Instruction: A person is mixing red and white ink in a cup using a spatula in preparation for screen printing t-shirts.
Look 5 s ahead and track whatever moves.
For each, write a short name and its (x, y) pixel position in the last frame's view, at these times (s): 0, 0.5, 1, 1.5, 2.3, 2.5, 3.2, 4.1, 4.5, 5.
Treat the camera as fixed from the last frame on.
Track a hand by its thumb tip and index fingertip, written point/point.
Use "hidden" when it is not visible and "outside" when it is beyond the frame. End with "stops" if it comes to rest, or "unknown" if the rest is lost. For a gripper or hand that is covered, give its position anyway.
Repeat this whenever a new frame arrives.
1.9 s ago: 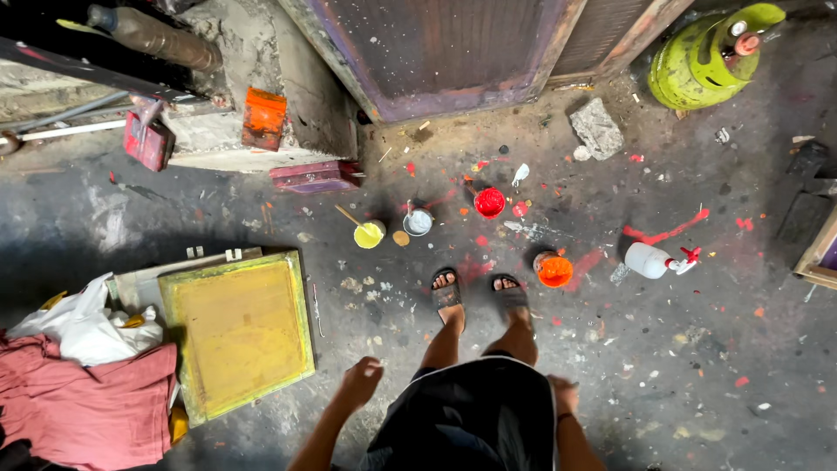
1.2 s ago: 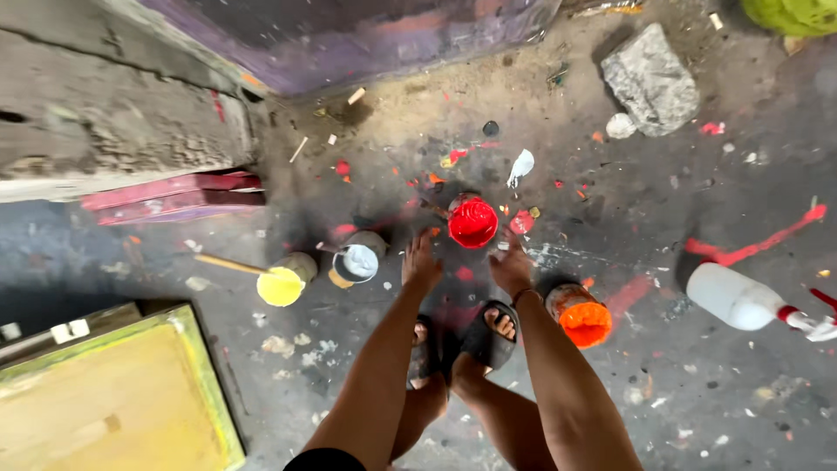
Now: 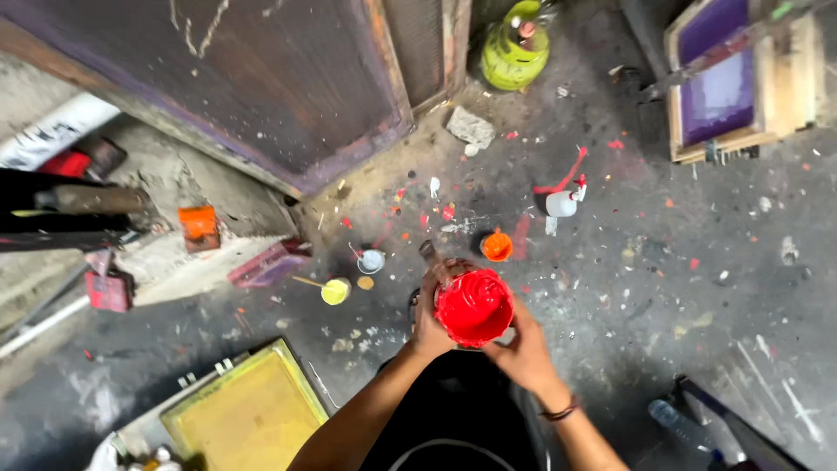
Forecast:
cup of red ink: (472, 306) (545, 418) (566, 447) (575, 436) (585, 450) (578, 448) (584, 451) (699, 467) outside outside
long ink-covered spatula: (435, 264) (629, 442) outside outside outside outside outside outside outside outside
left hand: (481, 312)/(445, 266) (539, 450)/(531, 355) outside/(553, 390) outside/(561, 384) outside/(577, 395) outside/(568, 397) (568, 465)/(566, 398) (666, 468)/(692, 411) outside outside
right hand: (476, 338)/(497, 286) (558, 427)/(556, 367) outside outside outside outside outside outside outside outside

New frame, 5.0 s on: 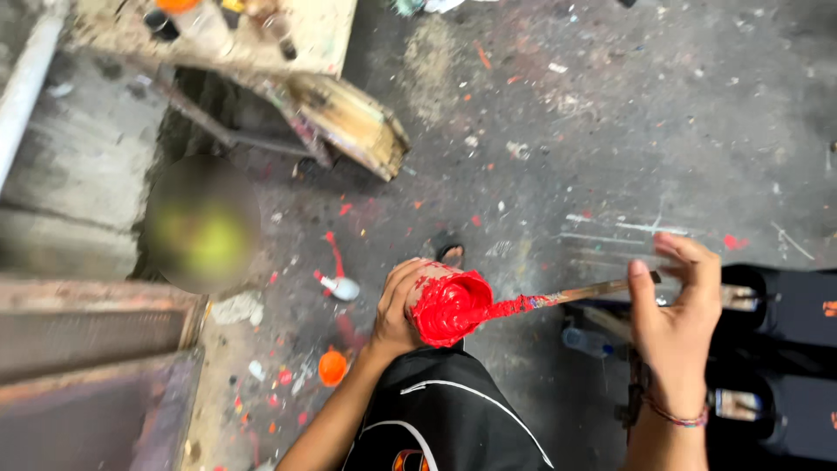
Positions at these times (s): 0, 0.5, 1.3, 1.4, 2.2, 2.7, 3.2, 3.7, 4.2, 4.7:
cup of red ink: (449, 305) (547, 79) outside outside outside outside outside outside outside outside
long ink-covered spatula: (556, 298) (627, 82) outside outside outside outside outside outside outside outside
left hand: (451, 311)/(425, 266) (543, 95)/(524, 43) outside outside outside outside outside outside outside outside
right hand: (655, 255)/(680, 235) (663, 68)/(660, 72) outside outside outside outside outside outside outside outside

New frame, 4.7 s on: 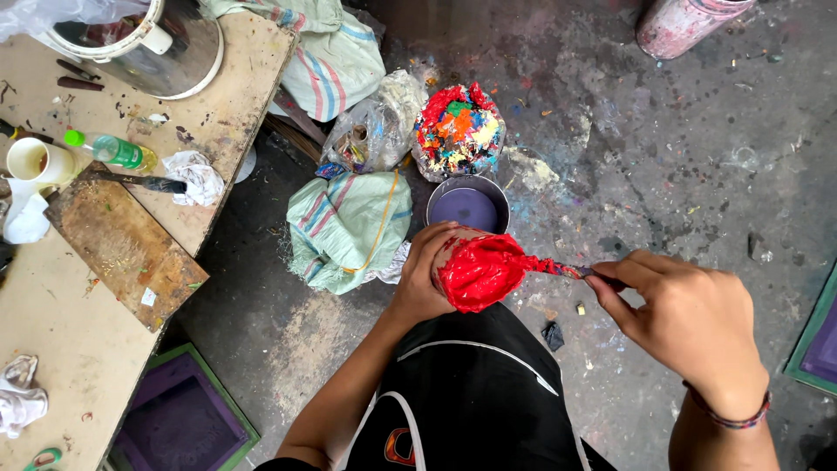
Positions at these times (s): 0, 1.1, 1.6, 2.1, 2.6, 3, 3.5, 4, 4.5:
cup of red ink: (479, 270) (478, 217) (457, 213) (446, 215) (446, 211) (443, 217) (444, 213) (447, 219) (454, 223)
long ink-covered spatula: (566, 271) (566, 212) (501, 132) (487, 155) (485, 142) (507, 174) (519, 226) (509, 230) (521, 244)
left hand: (485, 292)/(452, 232) (491, 240)/(459, 190) (470, 226)/(442, 193) (454, 226)/(424, 197) (458, 221)/(427, 192) (454, 231)/(421, 198) (445, 220)/(424, 191) (445, 228)/(428, 197) (452, 231)/(439, 201)
right hand: (599, 276)/(602, 273) (597, 245)/(591, 234) (499, 168)/(504, 155) (485, 200)/(487, 187) (486, 172)/(487, 169) (520, 202)/(512, 203) (572, 239)/(551, 225) (554, 235)/(534, 218) (562, 243)/(541, 237)

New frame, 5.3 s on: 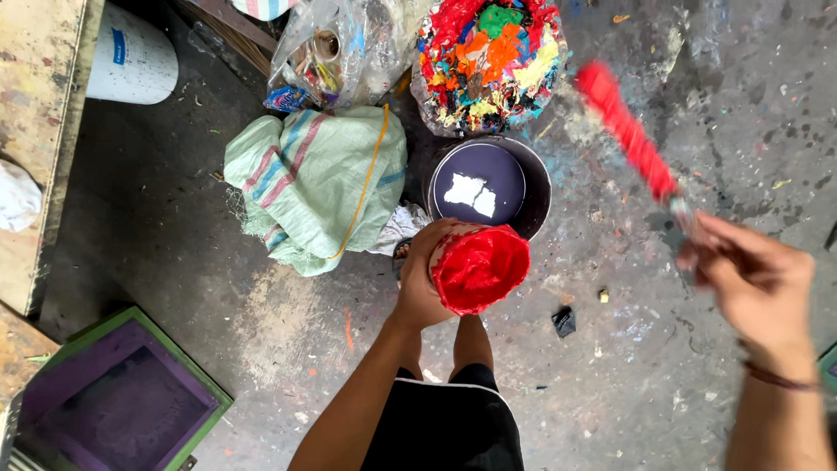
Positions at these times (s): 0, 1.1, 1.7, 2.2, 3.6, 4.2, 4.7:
cup of red ink: (480, 268) (464, 257) outside outside outside (459, 348) (451, 407)
long ink-covered spatula: (650, 166) (559, 145) outside outside (747, 259) (529, 81) (647, 151)
left hand: (488, 294)/(447, 233) (475, 277)/(426, 218) outside/(347, 438) outside outside/(297, 434) (476, 378)/(414, 293) (479, 470)/(389, 350)
right hand: (685, 258)/(682, 220) (559, 206)/(563, 182) outside outside (836, 419)/(783, 375) (539, 151)/(531, 106) (647, 227)/(653, 205)

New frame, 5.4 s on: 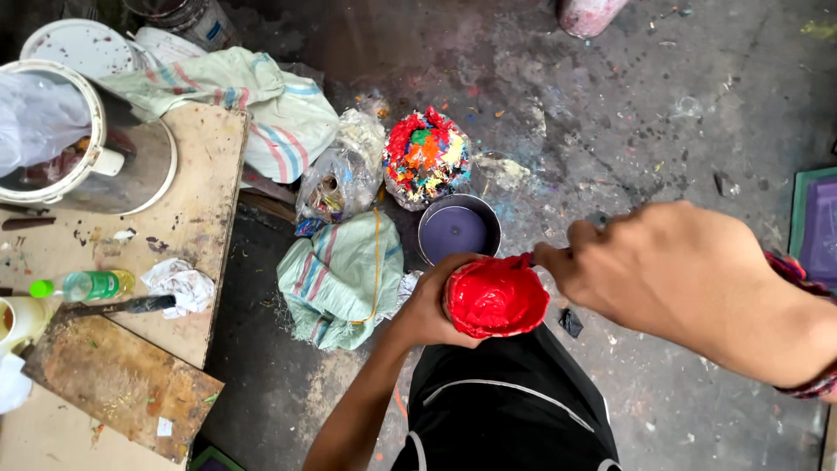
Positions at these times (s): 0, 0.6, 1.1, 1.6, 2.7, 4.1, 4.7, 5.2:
cup of red ink: (496, 297) (467, 288) (461, 291) (458, 296) (464, 305) (455, 275) (449, 265) (432, 271)
long ink-covered spatula: (526, 260) (526, 284) (532, 294) (528, 280) (536, 276) (572, 272) (476, 137) (454, 172)
left hand: (487, 342)/(483, 259) (486, 322)/(425, 259) (472, 306)/(412, 254) (465, 316)/(411, 257) (464, 338)/(430, 259) (471, 298)/(417, 241) (437, 259)/(421, 245) (436, 272)/(397, 256)
right hand: (601, 251)/(590, 261) (616, 325)/(592, 297) (632, 311)/(572, 278) (633, 274)/(566, 252) (587, 274)/(566, 261) (641, 275)/(603, 268) (487, 173)/(480, 154) (470, 211)/(466, 188)

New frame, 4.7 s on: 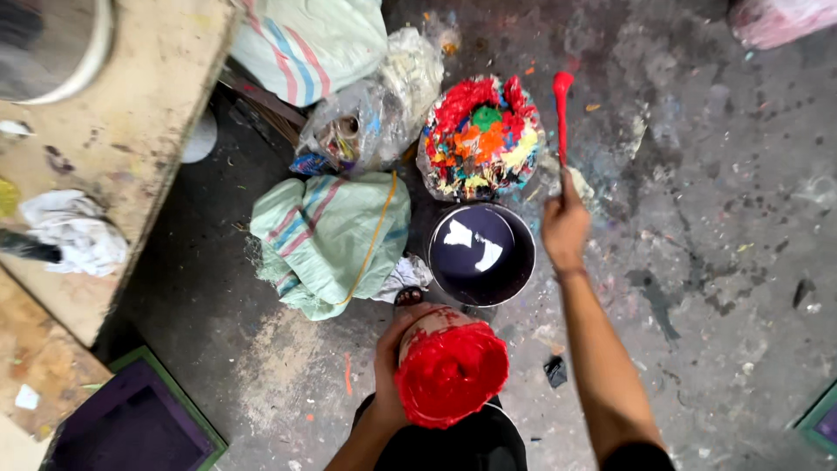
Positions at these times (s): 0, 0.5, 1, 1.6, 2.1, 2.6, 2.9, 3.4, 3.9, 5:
cup of red ink: (451, 368) (425, 358) (427, 367) (451, 424) outside outside outside outside outside outside
long ink-covered spatula: (562, 147) (509, 172) (505, 156) (669, 376) outside outside outside outside outside outside
left hand: (439, 350)/(424, 315) (430, 358)/(384, 312) (420, 364)/(390, 323) outside/(416, 359) outside outside outside outside/(455, 460) outside outside
right hand: (554, 202)/(556, 172) (508, 231)/(515, 199) (499, 193)/(497, 194) outside/(728, 441) outside outside outside outside outside outside

